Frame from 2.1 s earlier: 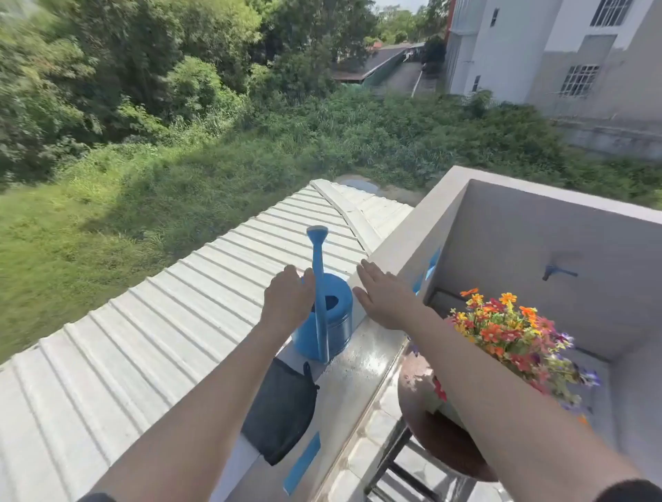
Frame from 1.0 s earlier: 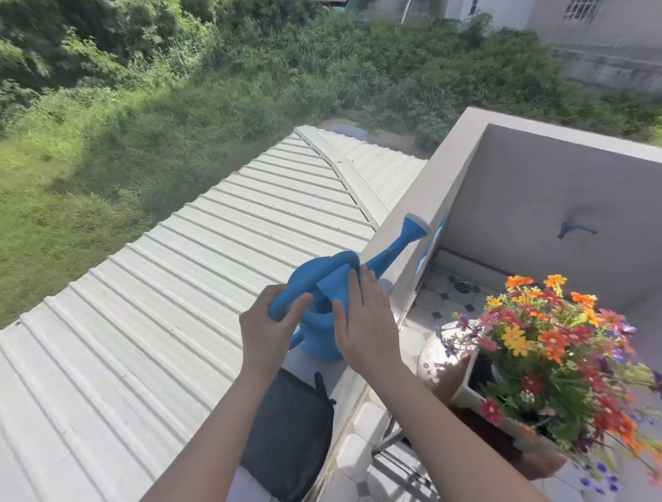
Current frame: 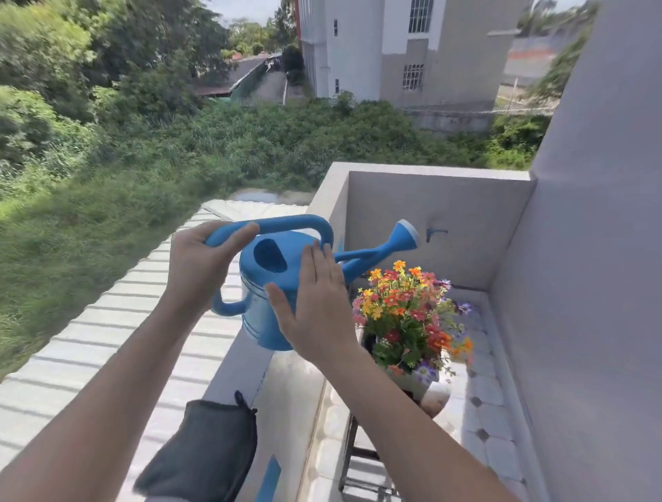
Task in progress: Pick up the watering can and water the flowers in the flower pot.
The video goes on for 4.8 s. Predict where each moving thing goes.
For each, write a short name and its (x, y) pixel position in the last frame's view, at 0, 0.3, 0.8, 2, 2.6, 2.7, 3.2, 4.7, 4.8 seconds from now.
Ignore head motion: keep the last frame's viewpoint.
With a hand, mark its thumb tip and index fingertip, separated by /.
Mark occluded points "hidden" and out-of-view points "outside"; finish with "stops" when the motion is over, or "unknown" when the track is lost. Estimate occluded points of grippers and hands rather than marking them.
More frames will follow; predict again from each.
blue watering can: (277, 288) (288, 287) (290, 279) (253, 311) (265, 298) (266, 308) (272, 289) (313, 267) (306, 263)
left hand: (259, 221)/(256, 232) (307, 215)/(290, 222) (333, 224)/(315, 223) (321, 246)/(304, 243) (337, 225)/(313, 225) (341, 233)/(318, 231) (350, 215)/(321, 216) (389, 193)/(347, 211) (380, 189)/(344, 208)
right hand: (269, 280)/(308, 240) (288, 276)/(324, 249) (291, 277)/(320, 253) (266, 307)/(305, 275) (269, 299)/(308, 256) (271, 308)/(307, 264) (284, 279)/(311, 245) (328, 260)/(348, 233) (320, 255)/(340, 230)

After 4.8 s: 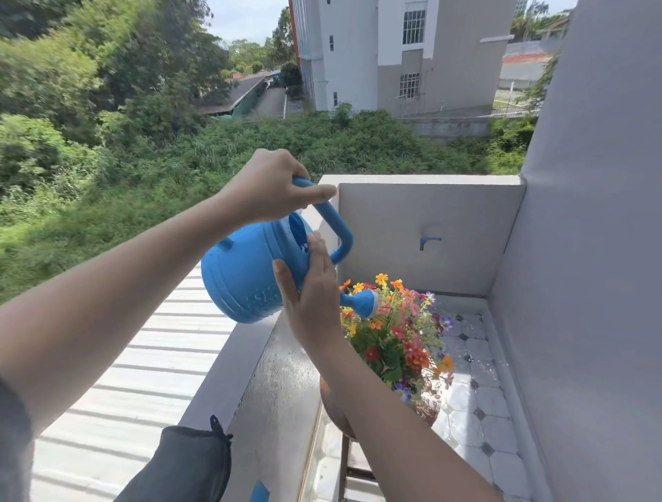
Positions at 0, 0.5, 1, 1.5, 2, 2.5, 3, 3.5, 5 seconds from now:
blue watering can: (259, 266) (239, 267) (223, 248) (231, 243) (223, 271) (202, 252) (227, 308) (239, 342) (226, 336)
left hand: (338, 187)/(305, 209) (323, 194)/(297, 210) (310, 166)/(282, 184) (327, 152)/(300, 174) (333, 181)/(302, 202) (305, 159)/(273, 183) (288, 203)/(264, 233) (188, 275)/(187, 320) (200, 332)/(214, 346)
right hand: (279, 257)/(307, 233) (256, 256)/(291, 235) (248, 237)/(280, 215) (256, 226)/(290, 207) (251, 250)/(289, 228) (234, 236)/(268, 215) (245, 288)/(274, 257) (233, 327)/(243, 288) (238, 326)/(246, 306)

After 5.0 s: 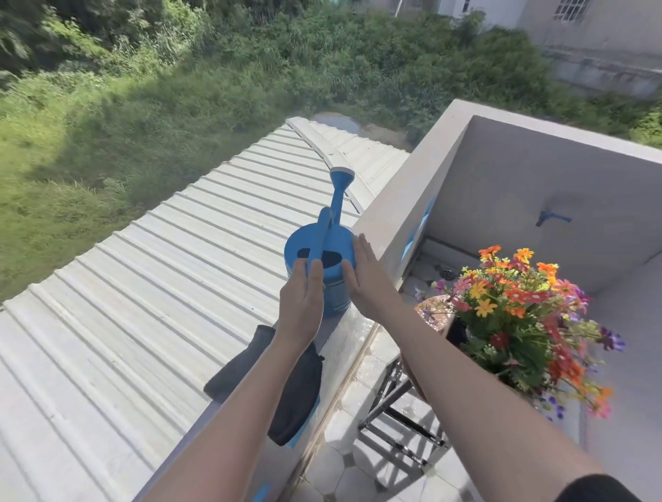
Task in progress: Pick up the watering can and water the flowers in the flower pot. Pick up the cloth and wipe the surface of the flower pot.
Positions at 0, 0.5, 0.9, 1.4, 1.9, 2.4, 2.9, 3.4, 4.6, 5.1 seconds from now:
dark grey and yellow cloth: (284, 388) (285, 381) (287, 384) (416, 434) (446, 427) (426, 367) (466, 305) (456, 312) (454, 327) (458, 366)
pale green pot of colorful flowers: (509, 336) (509, 336) (509, 336) (509, 336) (509, 336) (490, 342) (506, 324) (500, 329) (484, 336) (479, 326)
left hand: (315, 259)/(321, 277) (277, 344)/(256, 351) (279, 351)/(253, 326) (401, 423)/(412, 413) (431, 407)/(434, 399) (402, 342)/(410, 343) (457, 293)/(458, 296) (461, 316)/(454, 294) (470, 338)/(461, 312) (461, 385)/(472, 371)
right hand: (344, 261)/(353, 239) (297, 363)/(322, 352) (317, 357)/(321, 360) (451, 389)/(454, 383) (483, 416)/(486, 396) (499, 386)/(497, 367) (510, 320)/(519, 334) (499, 326)/(510, 342) (490, 331)/(501, 351) (490, 328)/(502, 350)

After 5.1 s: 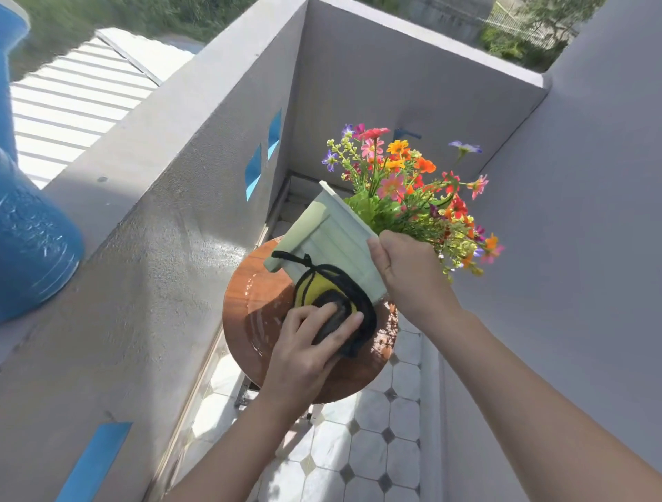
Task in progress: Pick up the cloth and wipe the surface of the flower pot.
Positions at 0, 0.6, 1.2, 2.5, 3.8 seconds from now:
dark grey and yellow cloth: (333, 302) (321, 269) (286, 256) (297, 261) (364, 248)
pale green pot of colorful flowers: (357, 238) (348, 241) (358, 237) (352, 262) (424, 271)
left hand: (343, 326)/(355, 302) (342, 286)/(340, 250) (311, 263)/(297, 241) (306, 228)/(292, 234) (380, 247)/(381, 251)
right hand: (371, 238)/(389, 264) (371, 234)/(388, 260) (375, 236)/(392, 261) (337, 258)/(344, 273) (458, 277)/(450, 305)

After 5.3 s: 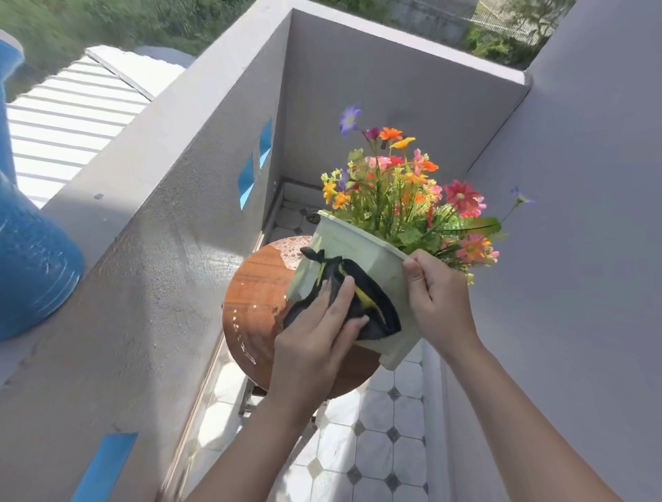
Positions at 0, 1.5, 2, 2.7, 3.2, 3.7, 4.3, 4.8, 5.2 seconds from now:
dark grey and yellow cloth: (346, 298) (304, 269) (286, 261) (330, 281) (285, 282) (308, 316) (301, 294) (310, 258) (281, 280)
pale green pot of colorful flowers: (372, 264) (355, 288) (372, 286) (370, 283) (351, 285) (360, 275) (351, 297) (361, 296) (353, 294)
left hand: (356, 308)/(340, 274) (307, 233)/(293, 255) (298, 229)/(287, 235) (337, 275)/(352, 252) (281, 274)/(284, 290) (301, 349)/(288, 282) (311, 287)/(315, 245) (307, 240)/(308, 277) (322, 235)/(308, 251)
right hand: (408, 255)/(416, 289) (362, 300)/(366, 286) (403, 278)/(417, 313) (404, 277)/(420, 310) (388, 272)/(402, 308) (397, 266)/(416, 298) (393, 281)/(408, 309) (401, 289)/(417, 320) (404, 293)/(410, 323)

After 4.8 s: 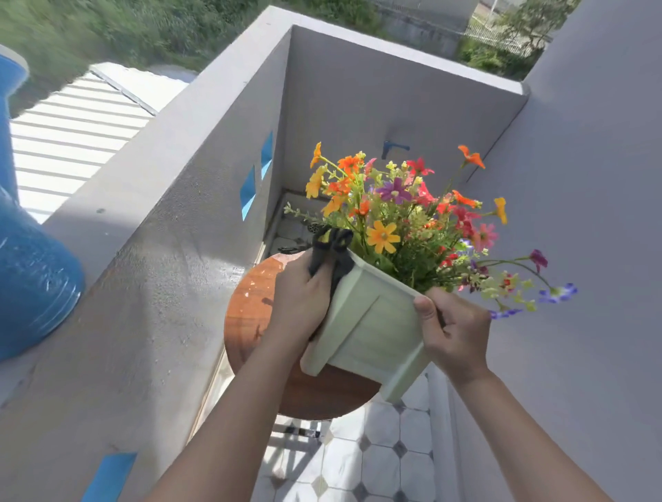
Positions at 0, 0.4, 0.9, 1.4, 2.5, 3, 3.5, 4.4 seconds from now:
dark grey and yellow cloth: (330, 259) (299, 282) (305, 274) (342, 258) (341, 288) (347, 263) (332, 284) (319, 284)
pale green pot of colorful flowers: (383, 295) (373, 295) (369, 284) (389, 271) (394, 252) (393, 255) (383, 262) (383, 270)
left hand: (327, 241)/(329, 277) (340, 237)/(325, 254) (320, 232)/(306, 237) (341, 234)/(331, 252) (351, 285)/(345, 290) (352, 259)/(344, 242) (327, 258)/(332, 303) (343, 229)/(325, 255)
right hand: (423, 287)/(439, 318) (426, 291)/(431, 321) (446, 313)/(435, 281) (394, 268)/(404, 286) (411, 241)/(410, 232) (404, 239)/(409, 228) (404, 243)/(409, 262) (402, 258)/(403, 273)

